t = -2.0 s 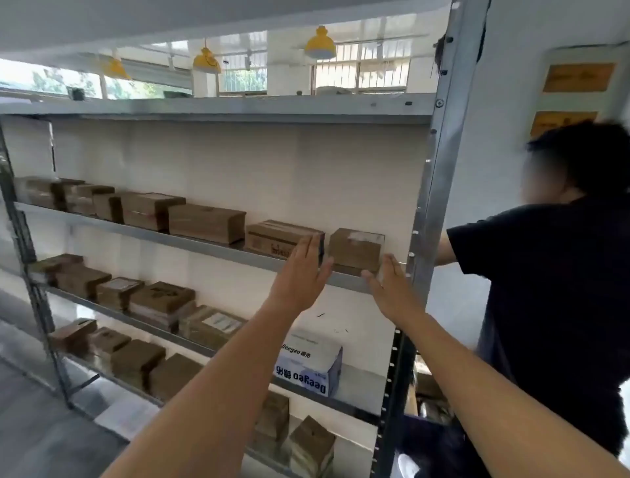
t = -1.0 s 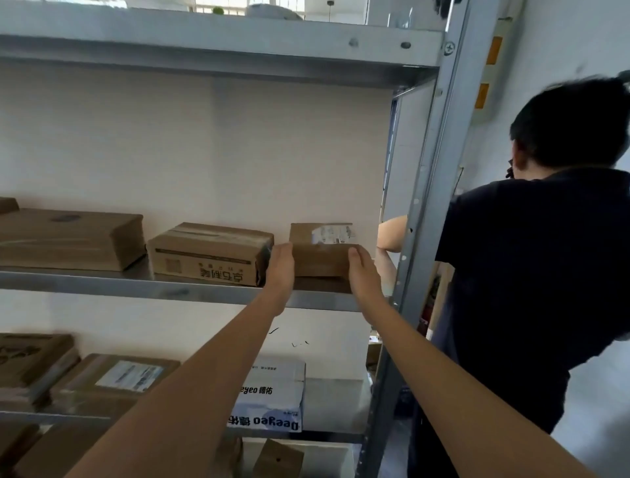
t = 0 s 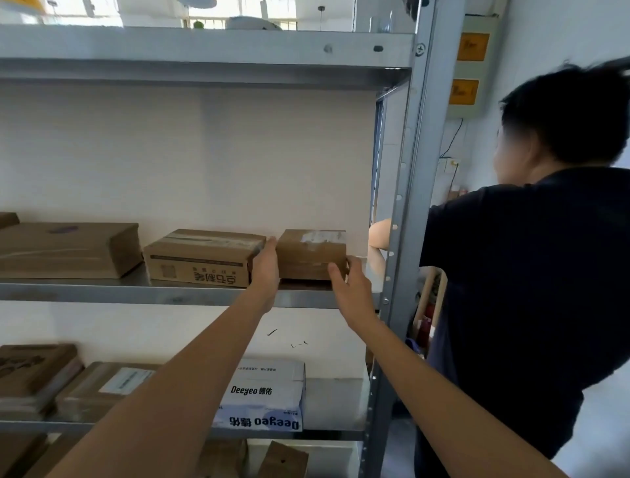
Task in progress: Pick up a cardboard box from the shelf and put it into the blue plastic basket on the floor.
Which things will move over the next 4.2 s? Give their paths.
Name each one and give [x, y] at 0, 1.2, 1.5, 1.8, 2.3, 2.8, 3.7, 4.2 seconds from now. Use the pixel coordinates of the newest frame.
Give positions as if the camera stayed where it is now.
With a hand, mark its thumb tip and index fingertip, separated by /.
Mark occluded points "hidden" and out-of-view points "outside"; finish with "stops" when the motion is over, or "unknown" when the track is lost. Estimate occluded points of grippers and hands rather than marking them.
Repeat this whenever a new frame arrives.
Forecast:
printed cardboard box with blue tape: [204, 258] [208, 258] [199, 248] [196, 224] [191, 233] [201, 251] [193, 257] [193, 257]
left hand: [271, 237]/[277, 246] [144, 248]/[155, 244] [135, 240]/[151, 239] [114, 214]/[140, 215] [124, 227]/[134, 230] [149, 236]/[163, 248] outside outside/[5, 236]
right hand: [331, 262]/[339, 252] [238, 262]/[249, 252] [235, 251]/[244, 243] [248, 223]/[234, 212] [248, 220]/[235, 231] [237, 242]/[243, 247] [83, 256]/[124, 238] [87, 248]/[118, 244]

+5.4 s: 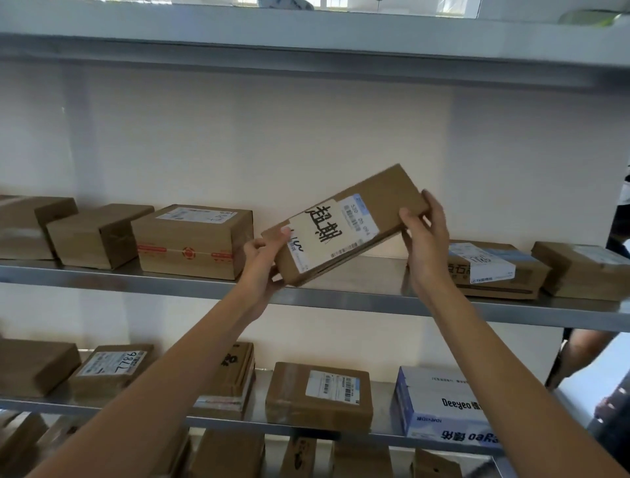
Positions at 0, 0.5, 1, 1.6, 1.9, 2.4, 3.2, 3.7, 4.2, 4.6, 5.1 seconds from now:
long cardboard box with cream note: [345, 225] [346, 224] [330, 229] [590, 375] outside outside hidden hidden outside outside outside
left hand: [286, 228]/[275, 234] [297, 237]/[305, 227] [293, 232]/[302, 221] [539, 357]/[552, 352] outside outside outside outside outside outside outside
right hand: [400, 211]/[420, 193] [365, 210]/[366, 202] [358, 211]/[342, 212] outside outside unknown

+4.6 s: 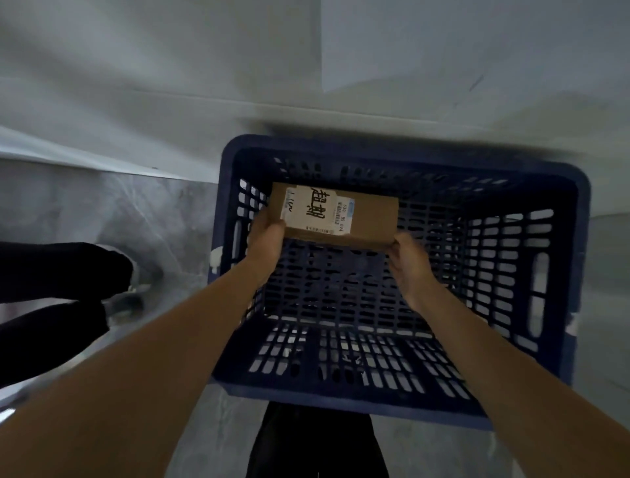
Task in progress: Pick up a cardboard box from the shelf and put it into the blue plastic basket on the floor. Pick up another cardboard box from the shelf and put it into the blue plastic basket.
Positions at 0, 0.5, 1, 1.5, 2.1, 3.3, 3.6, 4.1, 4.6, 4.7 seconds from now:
left hand: [285, 225]/[278, 207] [292, 227]/[278, 200] [308, 232]/[283, 191] unknown
right hand: [391, 237]/[384, 240] [372, 224]/[392, 228] [395, 207]/[415, 166] unknown

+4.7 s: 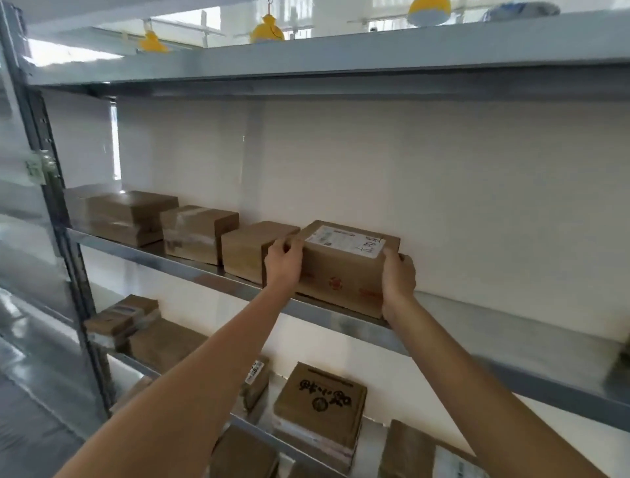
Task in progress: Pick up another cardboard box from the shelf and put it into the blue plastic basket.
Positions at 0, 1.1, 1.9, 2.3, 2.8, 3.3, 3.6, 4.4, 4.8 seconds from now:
cardboard box with red-printed tape: [345, 266] [357, 274] [359, 273] [366, 275] stops
narrow cardboard box marked 3644: [253, 250] [253, 250] [253, 250] [253, 250] [247, 246] [244, 239] [250, 232] [259, 253] [258, 250]
left hand: [295, 238]/[294, 236] [313, 242]/[319, 250] [313, 244]/[318, 249] [242, 194]/[254, 190] [227, 229]/[237, 233] [222, 206]/[233, 212] [224, 208]/[244, 208] [238, 241]/[255, 250] [161, 225]/[165, 214]
right hand: [390, 249]/[386, 253] [396, 255]/[404, 265] [399, 257]/[405, 262] [352, 218]/[378, 207] [242, 249]/[267, 246] [269, 223]/[264, 229] [264, 224]/[277, 230] [276, 247]/[272, 246] [190, 236]/[206, 222]

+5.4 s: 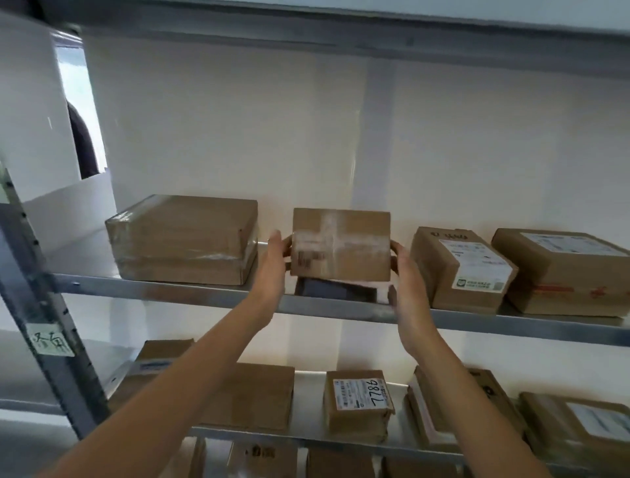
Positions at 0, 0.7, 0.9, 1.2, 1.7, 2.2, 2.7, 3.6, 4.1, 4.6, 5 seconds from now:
taped cardboard box with white handwritten note: [342, 244] [347, 232] [350, 240] [345, 249] [412, 298] outside outside hidden hidden hidden hidden
left hand: [275, 232]/[305, 237] [285, 220]/[304, 221] [290, 236]/[301, 237] [284, 247]/[295, 241] [340, 285]/[349, 278] [629, 429]/outside outside outside unknown
right hand: [397, 245]/[378, 239] [395, 244]/[385, 231] [402, 248]/[395, 236] [397, 264]/[393, 251] [479, 333]/[477, 304] outside unknown

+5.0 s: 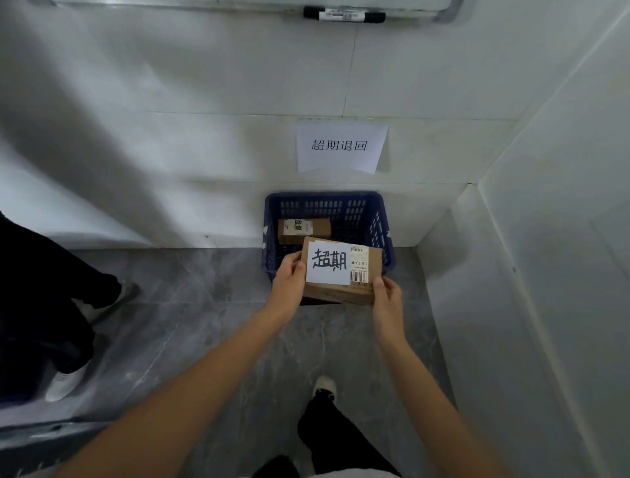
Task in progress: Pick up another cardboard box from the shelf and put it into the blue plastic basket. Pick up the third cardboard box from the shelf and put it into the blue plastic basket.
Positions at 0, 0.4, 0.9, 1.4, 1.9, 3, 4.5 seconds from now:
taped cardboard box with white handwritten note: [341, 270] [359, 226] [357, 217] [351, 227] [349, 225] hidden hidden
left hand: [300, 260]/[302, 250] [330, 224]/[330, 221] [338, 211]/[336, 212] [340, 229]/[337, 226] [342, 228]/[335, 223] [299, 181]/[285, 171] unknown
right hand: [378, 277]/[378, 273] [387, 229]/[380, 227] [372, 226]/[373, 225] [357, 232]/[362, 231] [351, 231]/[358, 233] [308, 174]/[305, 163] unknown

